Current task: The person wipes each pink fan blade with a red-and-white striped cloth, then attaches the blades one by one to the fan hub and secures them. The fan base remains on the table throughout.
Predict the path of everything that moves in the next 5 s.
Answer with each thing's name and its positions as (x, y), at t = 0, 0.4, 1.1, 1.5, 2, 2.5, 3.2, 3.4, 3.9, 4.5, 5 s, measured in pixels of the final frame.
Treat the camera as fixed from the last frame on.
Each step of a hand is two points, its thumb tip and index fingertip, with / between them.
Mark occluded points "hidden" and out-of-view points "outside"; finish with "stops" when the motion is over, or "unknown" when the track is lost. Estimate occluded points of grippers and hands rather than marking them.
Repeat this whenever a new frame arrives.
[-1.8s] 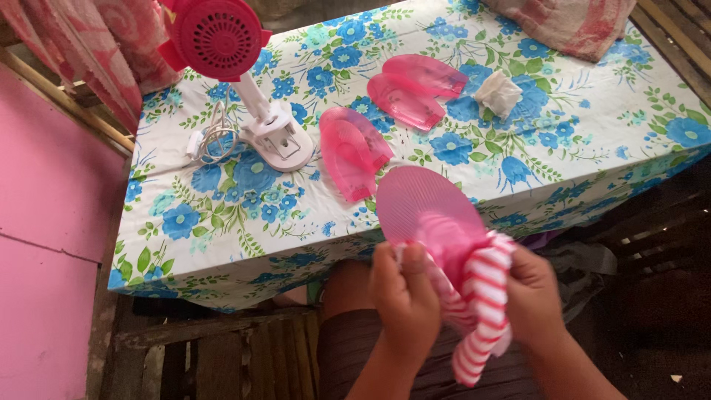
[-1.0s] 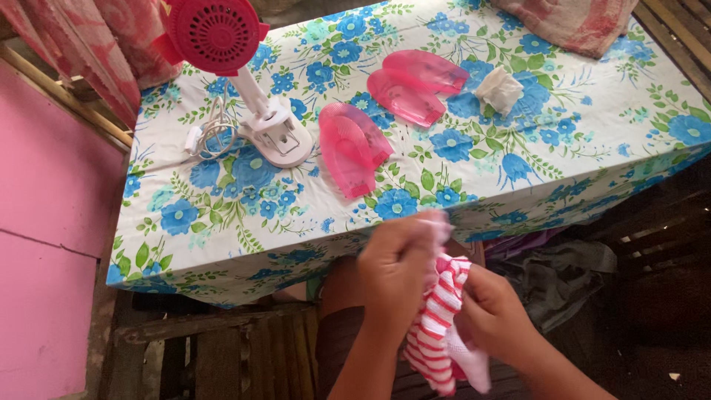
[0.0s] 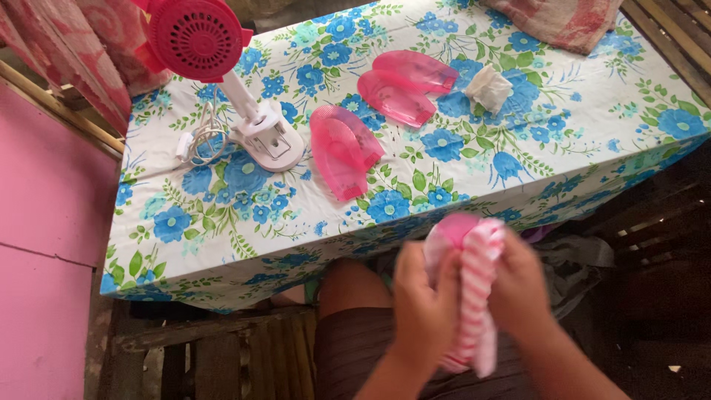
red-and-white striped cloth: (472, 291) (443, 304) (416, 302) (439, 285) (424, 222) (435, 231) (444, 242) (423, 245) (422, 248) (445, 256) (441, 254)
pink fan blade: (453, 233) (417, 216) (399, 214) (415, 209) (420, 154) (391, 173) (393, 174) (378, 175) (366, 177) (326, 135) (321, 120)
pink fan blade: (337, 158) (337, 158) (337, 158) (332, 161) (345, 179) (417, 174) (433, 171) (412, 155) (397, 178) (345, 138) (355, 116)
left hand: (451, 253)/(439, 259) (409, 250)/(419, 261) (354, 226)/(364, 233) (344, 184)/(322, 191) (357, 205)/(343, 210) (416, 211)/(401, 220) (422, 208)/(410, 216) (413, 195)/(400, 205) (393, 208)/(364, 184) (344, 149)/(308, 136) (344, 144)/(308, 123)
right hand: (477, 251)/(467, 243) (446, 278)/(437, 254) (431, 263)/(423, 251) (466, 236)/(448, 240) (456, 172)/(453, 169) (433, 169)/(425, 165) (447, 172)/(439, 171) (431, 194)/(424, 188) (439, 205)/(433, 200) (466, 225)/(458, 217) (462, 222)/(453, 216)

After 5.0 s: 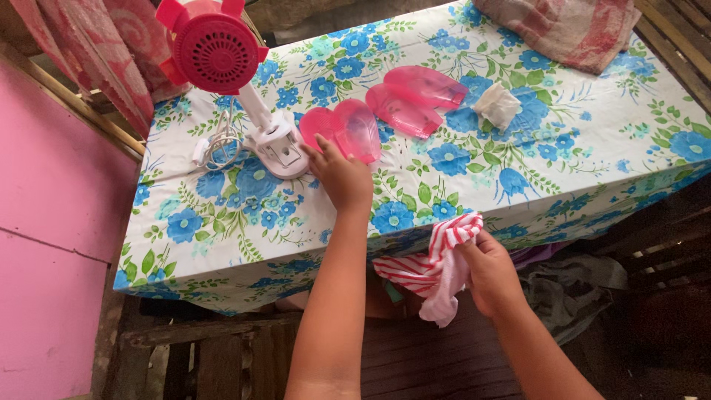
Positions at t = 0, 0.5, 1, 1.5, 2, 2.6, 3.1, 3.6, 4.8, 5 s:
red-and-white striped cloth: (439, 267) (461, 278) (448, 280) (444, 282) (437, 284) (454, 276) (463, 276) (465, 264) (435, 293) (421, 313)
pink fan blade: (327, 131) (323, 140) (329, 126) (343, 126) (359, 139) (349, 141) stops
pink fan blade: (358, 130) (362, 113) (373, 140) (373, 140) hidden hidden hidden hidden hidden hidden
pink fan blade: (402, 111) (402, 111) (402, 111) (402, 111) (402, 111) (408, 113) (416, 113) (430, 146) (410, 248) (403, 240)
left hand: (348, 155)/(314, 134) (386, 128)/(358, 100) (350, 132)/(332, 134) (348, 133)/(329, 137) (351, 142)/(337, 144) (407, 125)/(384, 130) (409, 130)/(392, 136) (423, 183)/(410, 191) (397, 307)/(409, 311) (386, 297)/(399, 304)
right hand: (461, 236)/(453, 230) (521, 246)/(470, 239) (497, 246)/(456, 244) (491, 249)/(448, 246) (481, 247)/(443, 248) (509, 240)/(460, 239) (503, 240)/(459, 241) (510, 232)/(472, 228) (436, 267)/(435, 259) (417, 290)/(415, 279)

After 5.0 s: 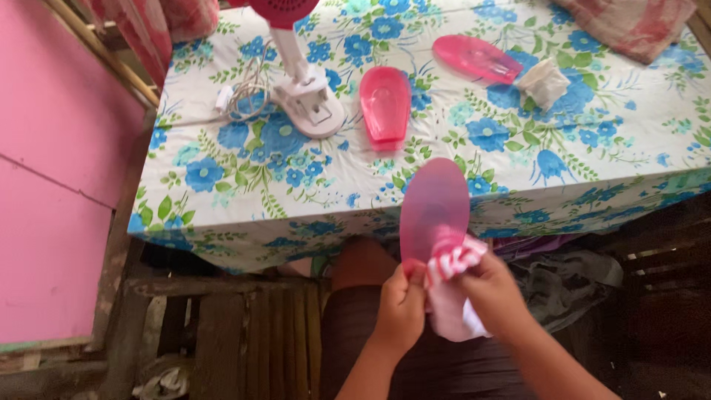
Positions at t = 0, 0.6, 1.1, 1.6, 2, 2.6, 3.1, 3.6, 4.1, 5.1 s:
red-and-white striped cloth: (453, 287) (470, 276) (471, 278) (485, 279) (501, 286) (501, 273) (491, 280) (521, 248) (509, 262) (469, 282)
pink fan blade: (434, 213) (435, 196) (441, 200) (465, 212) (484, 233) (482, 236) (480, 226) (483, 255) (488, 256) (474, 210)
left hand: (421, 267)/(432, 275) (430, 261)/(443, 272) (450, 272)/(458, 262) (461, 279)/(469, 290) (475, 302)/(486, 306) (465, 307)/(480, 301) (466, 300)/(479, 296) (475, 320)/(479, 324) (480, 324)/(477, 324) (452, 273)/(455, 273)
right hand: (451, 264)/(450, 252) (460, 274)/(454, 258) (470, 278)/(462, 256) (488, 269)/(478, 259) (516, 242)/(498, 250) (520, 236)/(508, 225) (501, 251)/(493, 241) (541, 205)/(530, 198) (529, 210)/(510, 208) (471, 279)/(462, 256)

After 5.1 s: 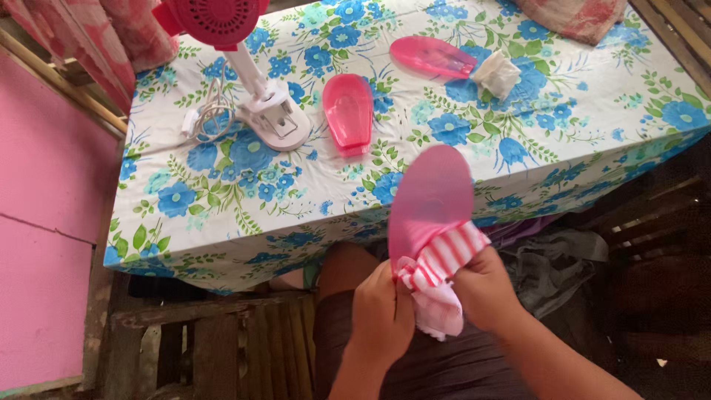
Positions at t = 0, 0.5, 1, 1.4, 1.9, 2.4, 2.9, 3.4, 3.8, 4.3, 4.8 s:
red-and-white striped cloth: (439, 276) (444, 328) (438, 306) (432, 295) (440, 294) (414, 281) (437, 284) (428, 287) (404, 303) (400, 295) (429, 304)
pink fan blade: (431, 206) (425, 217) (396, 233) (412, 211) (413, 201) (450, 194) (433, 192) (418, 206) (421, 205) (416, 229) (408, 235)
left hand: (408, 268)/(414, 268) (399, 278)/(416, 299) (421, 286)/(423, 287) (428, 284)/(412, 269) (391, 276)/(402, 236) (347, 237)/(379, 229) (411, 254)/(400, 248) (395, 248)/(396, 241) (383, 272)/(392, 266) (367, 231)/(376, 224) (364, 235)/(381, 252)
right hand: (440, 273)/(430, 251) (435, 309)/(442, 294) (442, 298)/(428, 285) (437, 300)/(421, 276) (451, 273)/(439, 261) (465, 265)/(454, 248) (447, 277)/(439, 261) (443, 290)/(427, 279) (446, 268)/(436, 270) (443, 311)/(427, 298) (449, 305)/(430, 295)

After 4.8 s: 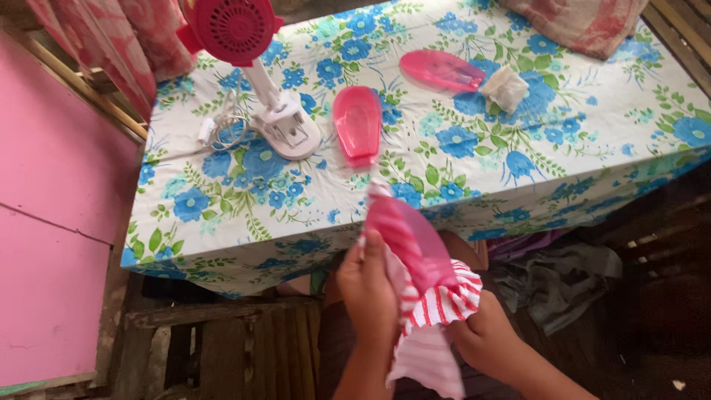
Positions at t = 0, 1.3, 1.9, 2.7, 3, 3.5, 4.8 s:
red-and-white striped cloth: (431, 311) (430, 299) (426, 312) (408, 297) (429, 302) (433, 304) (471, 298)
pink fan blade: (411, 242) (420, 232) (420, 244) (420, 250) (429, 230) (428, 235) (459, 205)
left hand: (368, 241)/(385, 258) (385, 235)/(394, 225) (393, 242)/(394, 228) (372, 215)/(368, 205) (401, 230)/(399, 222) (383, 239)/(387, 242) (442, 278)/(442, 288)
right hand: (450, 314)/(432, 303) (446, 314)/(430, 297) (444, 320)/(427, 309) (440, 322)/(431, 316) (444, 308)/(431, 306) (449, 311)/(432, 305) (469, 282)/(457, 276)

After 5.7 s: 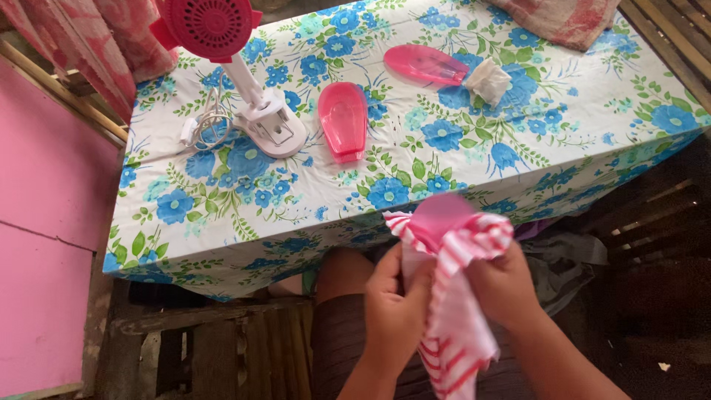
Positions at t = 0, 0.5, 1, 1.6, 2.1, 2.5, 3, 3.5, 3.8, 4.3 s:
red-and-white striped cloth: (455, 294) (445, 298) (480, 309) (462, 296) (430, 294) (391, 265) (398, 265) (427, 270) (435, 290) (460, 289)
pink fan blade: (441, 219) (417, 203) (453, 231) (422, 198) (391, 182) (339, 101) stops
pink fan blade: (425, 66) (425, 66) (425, 66) (425, 66) (425, 66) (425, 66) (407, 85) (390, 191) (410, 207) (425, 225)
left hand: (429, 272)/(428, 253) (421, 256)/(415, 247) (444, 295)/(441, 296) (409, 259)/(416, 256) (374, 222)/(385, 219) (340, 228)/(358, 219) (373, 234)/(384, 220) (386, 221)/(406, 217) (397, 230)/(409, 251) (413, 254)/(414, 257)
right hand: (468, 253)/(463, 237) (450, 291)/(438, 270) (483, 221)/(477, 206) (422, 237)/(438, 203) (414, 220)/(407, 223) (376, 108)/(379, 118) (426, 98)/(434, 101) (439, 239)/(444, 208) (451, 268)/(443, 268) (456, 276)/(448, 238)

